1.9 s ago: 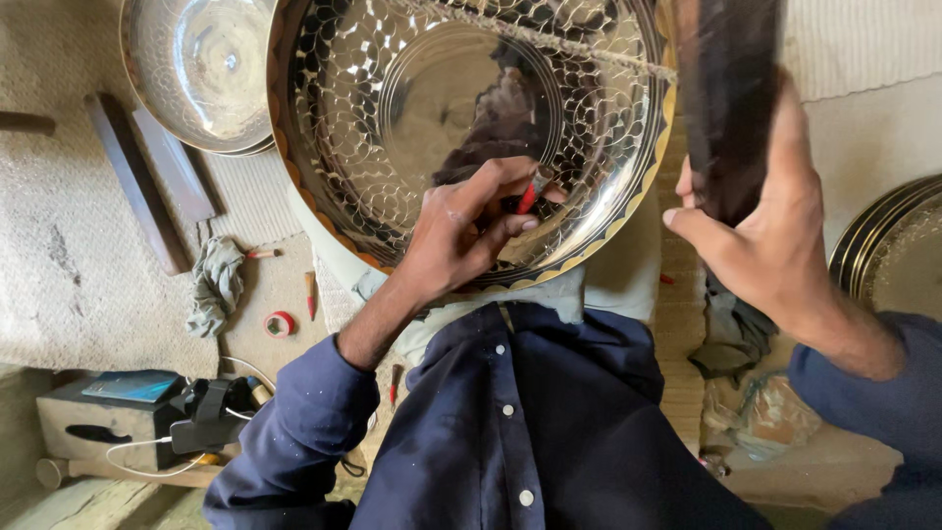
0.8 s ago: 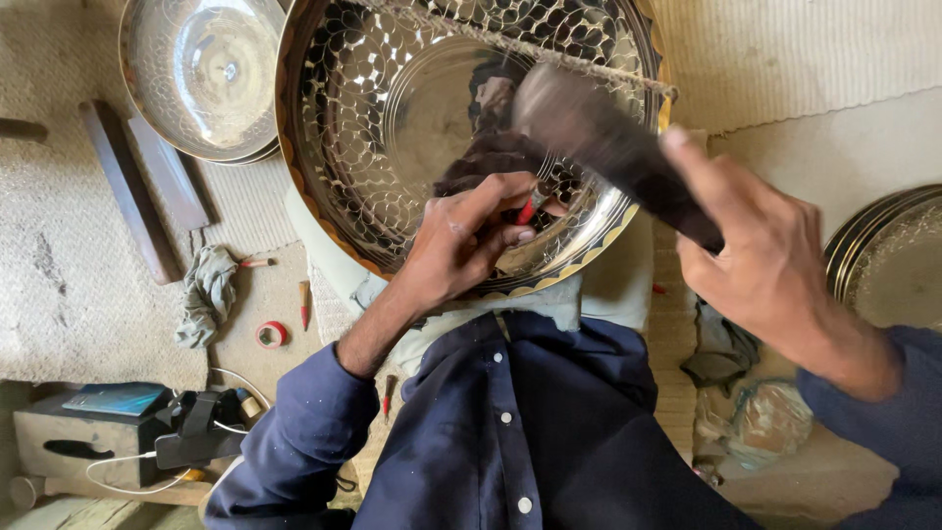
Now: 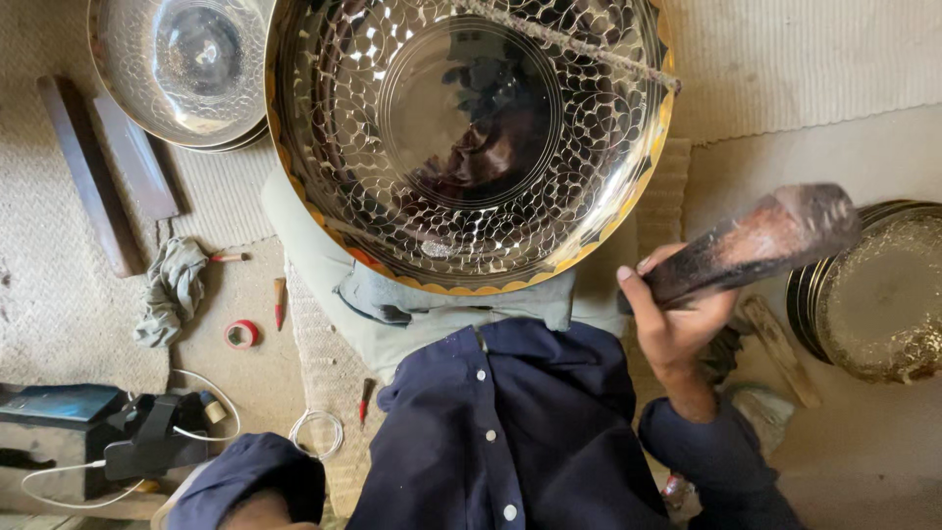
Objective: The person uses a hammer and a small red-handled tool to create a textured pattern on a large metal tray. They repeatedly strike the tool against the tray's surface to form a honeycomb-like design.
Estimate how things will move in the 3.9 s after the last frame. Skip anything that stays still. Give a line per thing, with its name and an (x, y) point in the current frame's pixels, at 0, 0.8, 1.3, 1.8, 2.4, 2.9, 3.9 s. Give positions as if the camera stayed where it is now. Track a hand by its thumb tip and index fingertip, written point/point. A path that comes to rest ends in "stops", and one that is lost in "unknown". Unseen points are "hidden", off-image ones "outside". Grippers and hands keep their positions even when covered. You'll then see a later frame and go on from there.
dark wooden mallet bar: (743, 250) (775, 269) (803, 291) (661, 236) (745, 165) (697, 181) (733, 186)
small red-handled chisel: hidden (535, 201) (539, 224) (544, 229) stops
right hand: (629, 270)/(700, 244) (644, 311)/(722, 264) (668, 311)/(765, 274) (679, 290)/(736, 250) (665, 264)/(725, 187) (675, 259)/(703, 211) (689, 268)/(738, 199)

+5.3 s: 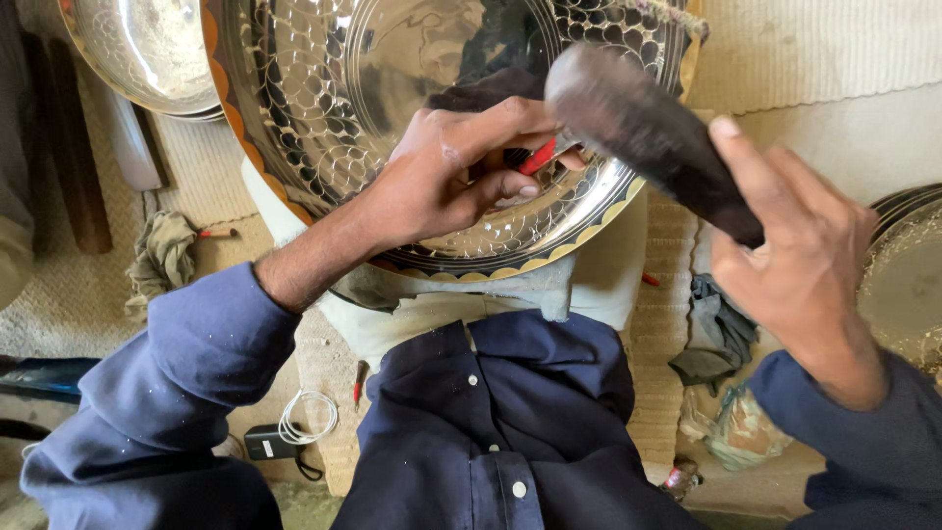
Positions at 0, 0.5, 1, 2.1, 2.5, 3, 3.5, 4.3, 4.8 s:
dark wooden mallet bar: (658, 143) (653, 133) (660, 120) (639, 125) (773, 95) (717, 119) (774, 103) (648, 124) (672, 107)
right hand: (715, 209)/(748, 120) (713, 190)/(747, 98) (700, 208)/(746, 114) (700, 198)/(727, 101) (702, 199)/(764, 78) (703, 202)/(743, 122) (739, 189)/(813, 102) (707, 191)/(756, 74) (708, 200)/(744, 103)

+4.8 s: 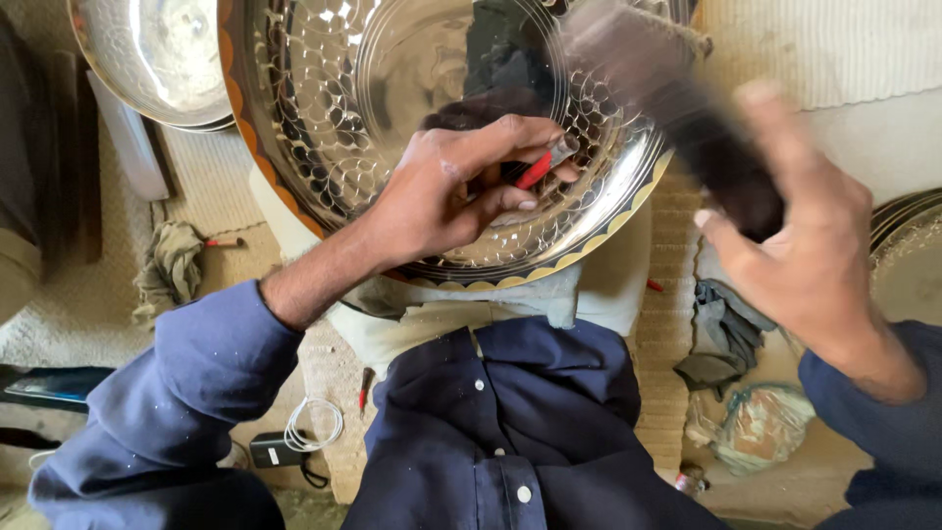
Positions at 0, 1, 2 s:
dark wooden mallet bar: (680, 115) (718, 113) (811, 160)
left hand: (535, 199)/(562, 127) (543, 194)/(561, 127) (553, 188)/(571, 116)
right hand: (716, 207)/(753, 112) (748, 186)/(812, 111) (675, 234)/(771, 179)

